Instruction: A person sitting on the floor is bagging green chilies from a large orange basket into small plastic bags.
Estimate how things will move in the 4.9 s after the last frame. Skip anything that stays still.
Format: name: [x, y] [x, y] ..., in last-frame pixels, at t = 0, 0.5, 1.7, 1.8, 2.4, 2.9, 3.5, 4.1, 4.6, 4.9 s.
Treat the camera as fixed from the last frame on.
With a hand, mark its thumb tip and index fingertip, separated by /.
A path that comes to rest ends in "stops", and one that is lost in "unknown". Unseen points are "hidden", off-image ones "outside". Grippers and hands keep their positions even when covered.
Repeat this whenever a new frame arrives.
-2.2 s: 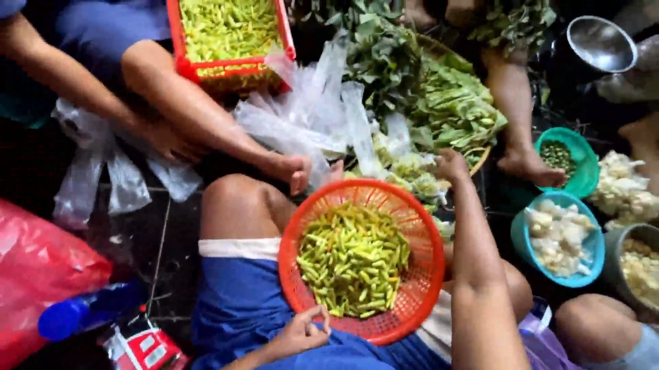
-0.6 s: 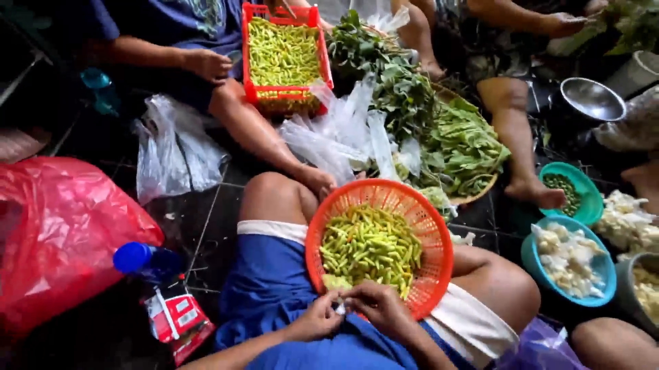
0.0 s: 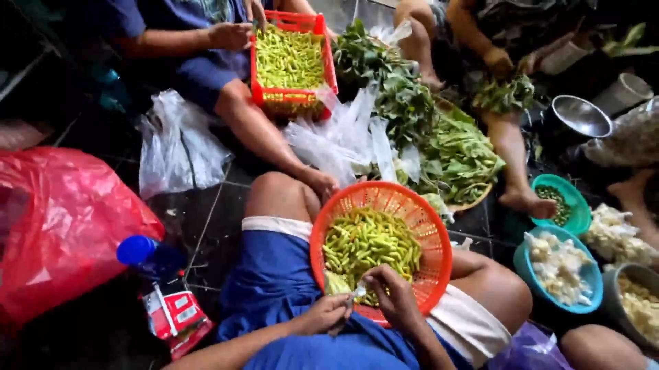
small clear chili bag: [343, 287] [345, 287] [346, 288] [346, 287] [356, 294] [399, 287] [441, 277] [416, 239] [419, 225] [422, 212]
left hand: [345, 313]/[346, 317] [341, 316]/[342, 320] [345, 316]/[343, 320] [346, 313]/[344, 317] [354, 300]/[362, 302] [357, 276]/[356, 284] [346, 281]/[364, 269] [338, 301]/[343, 267] [339, 301]/[347, 273] [339, 306]/[344, 276]
right hand: [369, 284]/[367, 282] [368, 300]/[356, 287] [410, 265]/[405, 264] [400, 283]/[396, 258] [359, 307]/[356, 279] [431, 282]/[410, 273] [468, 287]/[464, 271] [424, 235]/[426, 233] [458, 203]/[463, 197] [461, 196]/[468, 194]

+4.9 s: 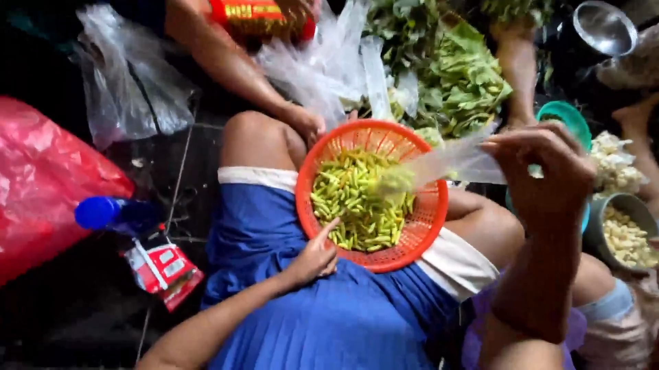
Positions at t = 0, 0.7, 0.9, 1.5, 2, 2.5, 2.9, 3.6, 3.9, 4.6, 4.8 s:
small clear chili bag: [438, 168] [452, 119] [452, 70] [388, 41] [388, 41] [388, 41] [388, 41] [388, 41] [388, 41] [388, 41] hidden
small clear chili bag: hidden hidden hidden hidden [389, 114] [405, 110] [443, 121] [349, 239] [361, 237] [361, 252] [367, 246]
left hand: [334, 251]/[338, 221] [337, 256]/[340, 223] [338, 259]/[347, 232] [333, 249]/[345, 244] [331, 252]/[341, 247] [333, 249]/[342, 245] [338, 246]/[347, 245] [338, 254]/[343, 233] [339, 254]/[346, 237] [340, 266]/[350, 248] [338, 265]/[352, 248]
right hand: [485, 146]/[496, 145] [534, 103]/[541, 70] [535, 65]/[538, 55] [395, 118]/[391, 112] [379, 136]/[384, 126] [409, 108]/[415, 108] [462, 109]/[450, 109] [360, 233]/[355, 224] [381, 228]/[381, 210] [399, 219]/[393, 218] [416, 207]/[406, 207]

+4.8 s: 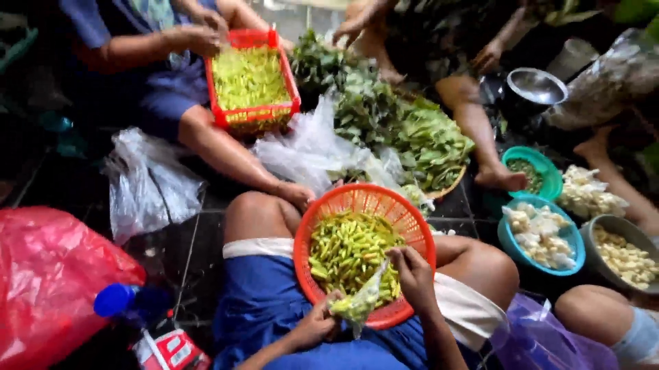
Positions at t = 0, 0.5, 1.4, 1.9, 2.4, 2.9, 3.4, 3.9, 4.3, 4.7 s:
small clear chili bag: [358, 301] [353, 286] [344, 302] [342, 296] [390, 268] [392, 244] [387, 217] [364, 216] [338, 187] [339, 154]
left hand: [335, 326]/[345, 305] [331, 310]/[340, 282] [344, 312]/[353, 316] [324, 291]/[330, 284] [316, 273]/[319, 289] [316, 286]/[326, 262] [319, 289]/[332, 274] [318, 291]/[335, 281] [320, 292]/[333, 287] [319, 290]/[331, 288]
right hand: [395, 254]/[387, 256] [388, 272]/[384, 276] [386, 261]/[378, 264] [354, 326]/[348, 289] [421, 280]/[415, 257] [418, 246]/[421, 236] [419, 198]/[417, 200] [413, 206]/[419, 199] [414, 214]/[402, 197] [445, 174]/[440, 167]

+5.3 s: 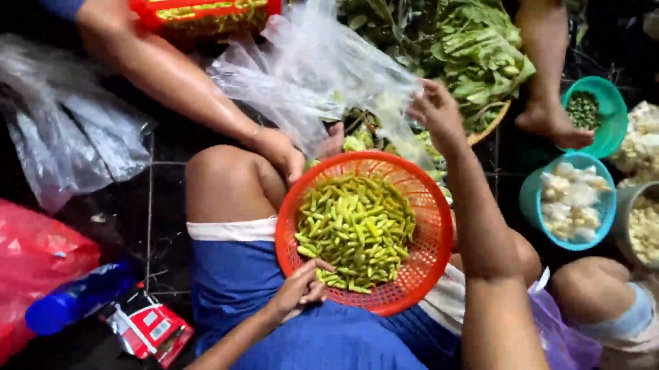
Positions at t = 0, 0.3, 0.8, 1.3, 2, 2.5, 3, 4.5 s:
small clear chili bag: [376, 82] [355, 52] stops
small clear chili bag: [430, 150] [430, 150] [430, 140] [404, 273] [323, 277] [318, 286] [325, 272] [487, 315]
left hand: [317, 269]/[332, 271] [313, 267]/[327, 270] [316, 264]/[330, 267] [323, 282]/[336, 262] [327, 283]/[334, 291] [325, 289]/[330, 296] [323, 291]/[330, 297] [338, 327]/[356, 281]
right hand: [422, 96]/[425, 81] [453, 150]/[454, 142] [454, 148]/[457, 152] [437, 284]/[441, 278] [343, 286]/[345, 287] [387, 270]/[386, 270] [341, 278]/[327, 269] [553, 273]/[569, 282]

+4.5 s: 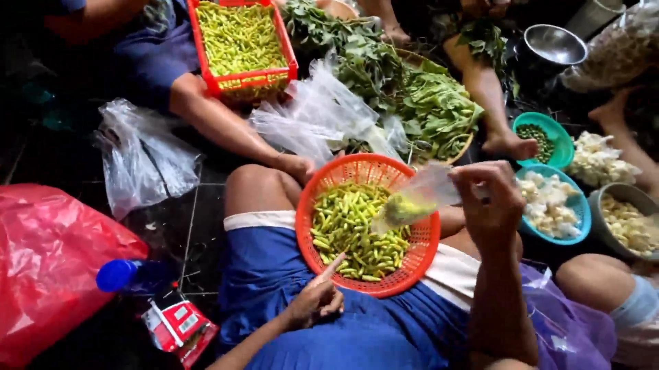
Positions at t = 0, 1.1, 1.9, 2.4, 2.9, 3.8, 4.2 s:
small clear chili bag: [414, 200] [343, 116] [326, 94] [326, 94] hidden hidden hidden
small clear chili bag: hidden hidden [337, 145] [348, 127] [377, 187] [351, 263] [361, 287]
left hand: [334, 288]/[347, 256] [329, 271]/[345, 259] [329, 265]/[340, 264] [327, 262]/[340, 262] [328, 270]/[338, 263] [341, 281]/[342, 247] [347, 296]/[356, 279]
right hand: [453, 178]/[458, 176] [362, 141]/[362, 128] [341, 145]/[338, 144] [355, 127]/[352, 114] [381, 179]/[366, 163] [351, 277]/[343, 266] [386, 290]/[375, 274]

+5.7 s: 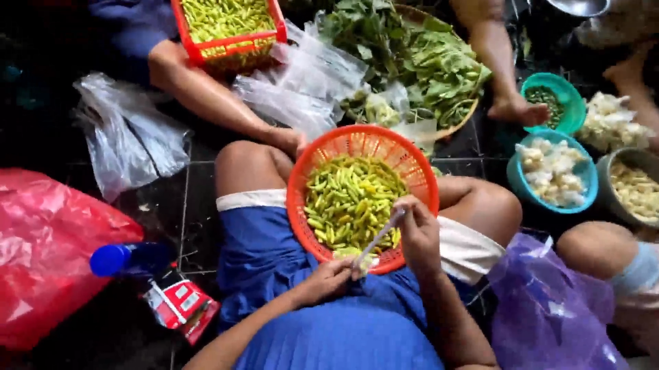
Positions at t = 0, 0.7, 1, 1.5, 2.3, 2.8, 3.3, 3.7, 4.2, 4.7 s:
orange plastic basket: [362, 199] [362, 199] [362, 199] [362, 199] [362, 199] [362, 199] [362, 199] [362, 199] [358, 207] [354, 217]
small clear chili bag: [355, 258] [380, 241] [401, 226] [427, 192] [422, 139] [361, 85] [383, 108] [405, 130] stops
left hand: [353, 271]/[358, 278] [323, 244]/[323, 247] [325, 238]/[321, 252] [318, 250]/[330, 229] [319, 252]/[321, 223] [317, 253]/[319, 225] [317, 252]/[318, 225] [324, 257]/[330, 230] [327, 261]/[341, 246] [327, 264]/[344, 256]
right hand: [403, 205]/[392, 210] [395, 248]/[401, 223] [437, 222]/[430, 215] [471, 182]/[465, 184] [464, 116]/[461, 108] [412, 95]/[400, 69] [372, 120]/[372, 98] [427, 208]/[433, 190] [422, 213]/[424, 183] [419, 219]/[415, 186]

